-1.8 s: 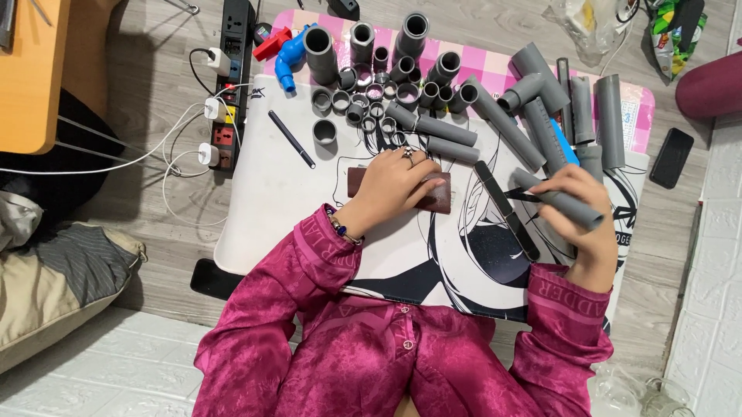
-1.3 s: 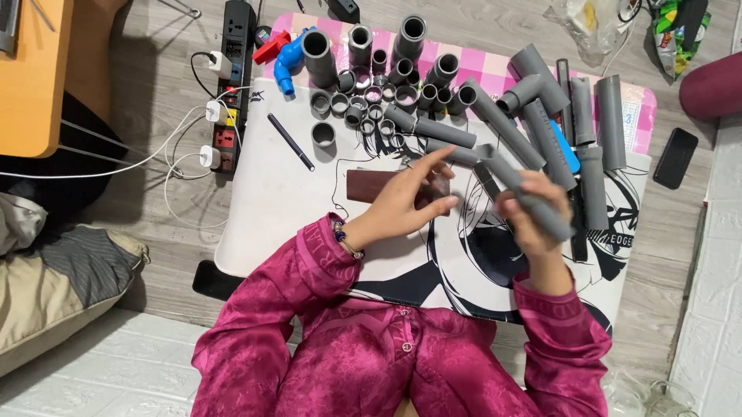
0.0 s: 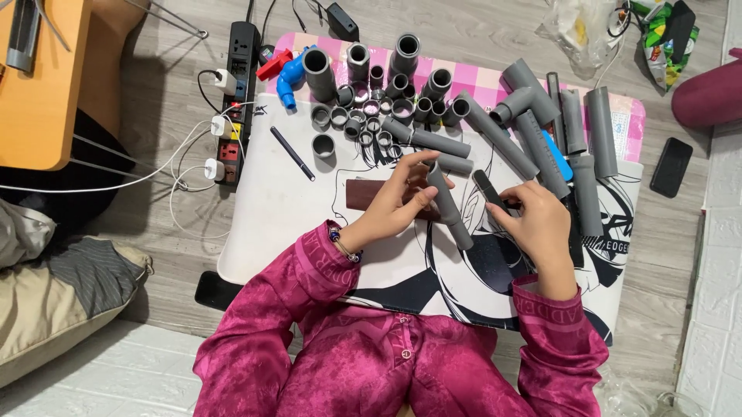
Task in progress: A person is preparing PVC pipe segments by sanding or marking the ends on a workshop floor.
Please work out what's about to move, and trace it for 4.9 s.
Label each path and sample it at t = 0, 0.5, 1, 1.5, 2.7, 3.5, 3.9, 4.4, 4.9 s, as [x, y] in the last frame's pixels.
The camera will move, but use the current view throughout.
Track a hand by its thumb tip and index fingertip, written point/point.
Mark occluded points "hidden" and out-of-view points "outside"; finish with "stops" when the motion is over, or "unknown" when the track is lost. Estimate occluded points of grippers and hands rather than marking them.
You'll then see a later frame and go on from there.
gray PVC pipe with joint and tapered end: [448, 205] [452, 210] [452, 210] [449, 209] [470, 197] stops
long black nail file: [501, 210] [521, 205] [516, 213] [487, 230] [525, 224] stops
left hand: [436, 187]/[441, 150] [434, 189]/[443, 150] [435, 190]/[441, 148] [435, 191]/[438, 154] [415, 167]/[446, 162] [424, 176]/[444, 165] [417, 171]/[448, 166] [414, 184]/[448, 167] [415, 184]/[436, 181]
right hand: [489, 207]/[504, 200] [509, 189]/[525, 181] [516, 193]/[514, 181] [467, 236]/[460, 199] [489, 208]/[509, 201] [486, 209]/[506, 202] [489, 208]/[510, 200] [488, 208]/[509, 198] [483, 211]/[504, 200]

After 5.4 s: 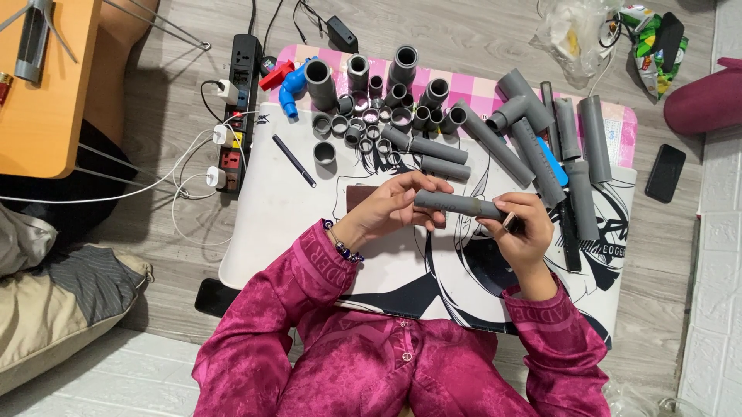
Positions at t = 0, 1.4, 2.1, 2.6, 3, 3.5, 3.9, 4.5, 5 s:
gray PVC pipe with joint and tapered end: [466, 205] [464, 208] [465, 208] [468, 209] [464, 209] [446, 210] [428, 175] [426, 184] [429, 184]
long black nail file: [512, 222] [502, 219] [504, 220] [512, 221] [508, 222] [515, 221] [502, 203] [485, 217] [505, 220]
left hand: [412, 191]/[431, 188] [412, 202]/[428, 195] [411, 191]/[435, 195] [401, 161]/[413, 188] [430, 201]/[418, 133] [439, 225]/[459, 201] [420, 178]/[438, 157] [424, 190]/[443, 173] [428, 196]/[444, 171]
right hand: [478, 214]/[497, 202] [473, 214]/[491, 200] [473, 215]/[491, 201] [478, 214]/[496, 202] [475, 214]/[493, 200] [480, 213]/[502, 195] [526, 174]/[496, 169] [448, 233]/[445, 238] [465, 221]/[457, 234]

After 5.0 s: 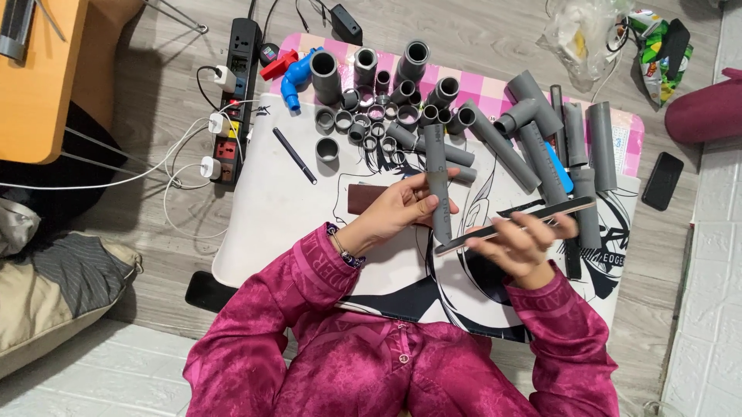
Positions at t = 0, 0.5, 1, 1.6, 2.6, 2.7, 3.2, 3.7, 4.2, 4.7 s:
long black nail file: [515, 225] [521, 220] [523, 235] [564, 212] [501, 218] [507, 215] [502, 216] [504, 226] [495, 226] [497, 227]
left hand: [438, 196]/[453, 171] [433, 189]/[447, 158] [442, 199]/[446, 163] [440, 195]/[449, 157] [438, 197]/[438, 164] [437, 196]/[436, 164] [438, 191]/[432, 160] [440, 200]/[438, 160] [436, 190]/[436, 148] [443, 198]/[448, 150]
right hand: [472, 223]/[465, 237] [464, 248]/[484, 214] [467, 237]/[472, 230] [514, 229]/[536, 208] [475, 232]/[493, 220] [478, 227]/[498, 215] [470, 216]/[490, 210] [451, 242]/[476, 226] [460, 224]/[466, 220] [451, 238]/[463, 225]

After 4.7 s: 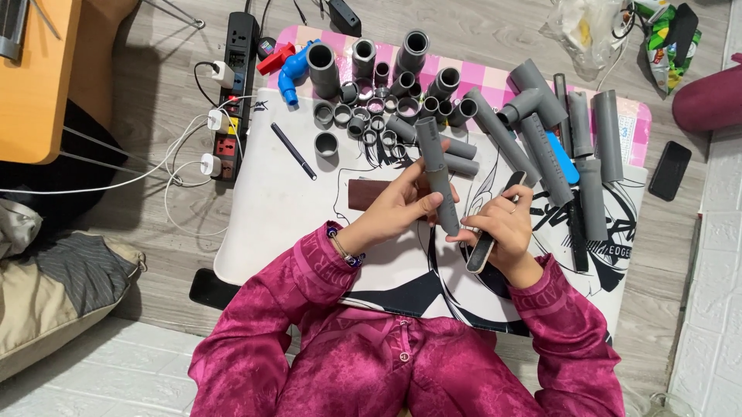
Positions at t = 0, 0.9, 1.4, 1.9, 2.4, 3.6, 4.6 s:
gray PVC pipe with joint and tapered end: [438, 176] [430, 180] [433, 183] [427, 178] [423, 173] stops
long black nail file: [496, 222] [484, 220] [482, 220] [496, 214] [475, 220] [477, 217] [505, 218]
left hand: [440, 193]/[446, 143] [440, 197]/[441, 166] [444, 198]/[442, 169] [438, 194]/[433, 165] [434, 187]/[429, 158] stops
right hand: [449, 234]/[462, 220] [473, 223]/[477, 212] [461, 229]/[475, 223] [471, 223]/[483, 208] [459, 233]/[467, 222] [483, 200]/[475, 210] [475, 221]/[489, 212]

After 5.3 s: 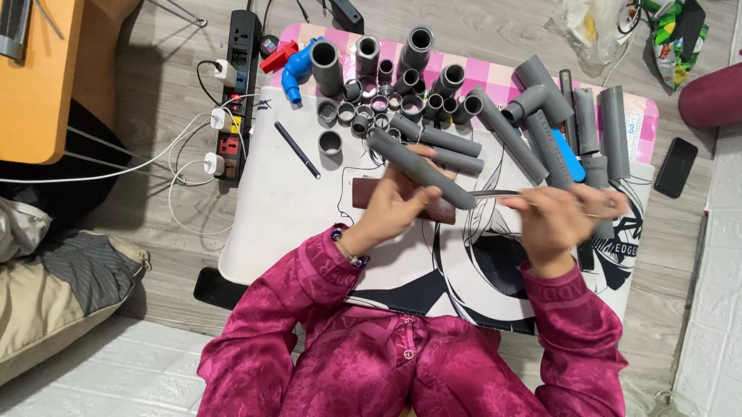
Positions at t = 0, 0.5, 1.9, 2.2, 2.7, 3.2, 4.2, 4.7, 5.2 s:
gray PVC pipe with joint and tapered end: [422, 170] [427, 162] [440, 162] stops
long black nail file: [539, 195] [474, 223] [468, 223] [497, 219] [516, 211] [505, 221] [505, 223] [504, 230] [487, 227]
left hand: [438, 193]/[431, 152] [427, 174]/[430, 128] [426, 171]/[436, 136] [437, 182]/[438, 136] [435, 178]/[432, 130] [432, 179]/[428, 137] [435, 181]/[429, 132] [443, 192]/[432, 126] [441, 190]/[426, 122]
right hand: [498, 193]/[521, 191] [463, 224]/[457, 217] [459, 216]/[461, 217] [489, 216]/[487, 215] [522, 192]/[507, 202] [506, 208]/[495, 214] [510, 205]/[496, 217] [505, 209]/[496, 220] [483, 212]/[476, 220]

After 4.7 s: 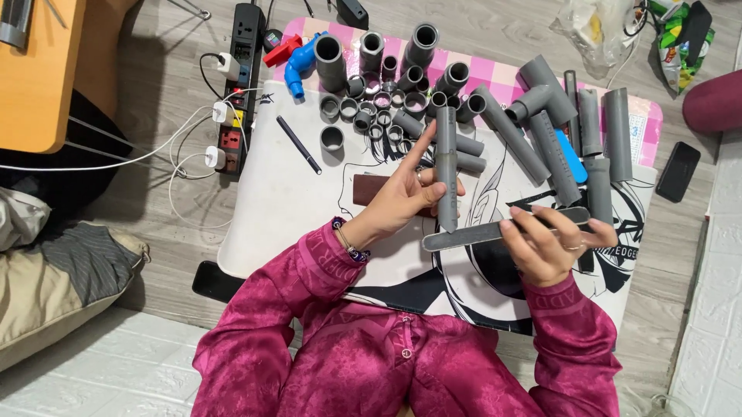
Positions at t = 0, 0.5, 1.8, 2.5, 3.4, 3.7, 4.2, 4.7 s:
gray PVC pipe with joint and tapered end: [446, 169] [444, 165] [438, 167] [433, 167] [430, 157] [443, 167] stops
long black nail file: [506, 229] [489, 226] [482, 246] [492, 219] [533, 229] [478, 235] stops
left hand: [445, 191]/[435, 124] [444, 189]/[429, 120] [449, 191]/[445, 150] [443, 187]/[434, 145] [439, 176]/[429, 124] [449, 189]/[447, 137] [452, 193]/[454, 143] [453, 195]/[455, 147]
right hand: [507, 209]/[498, 219] [485, 211]/[478, 219] [486, 228]/[486, 236] [497, 202]/[496, 206] [521, 210]/[528, 212] [466, 214]/[469, 218] [462, 218]/[478, 218] [458, 223]/[478, 216]

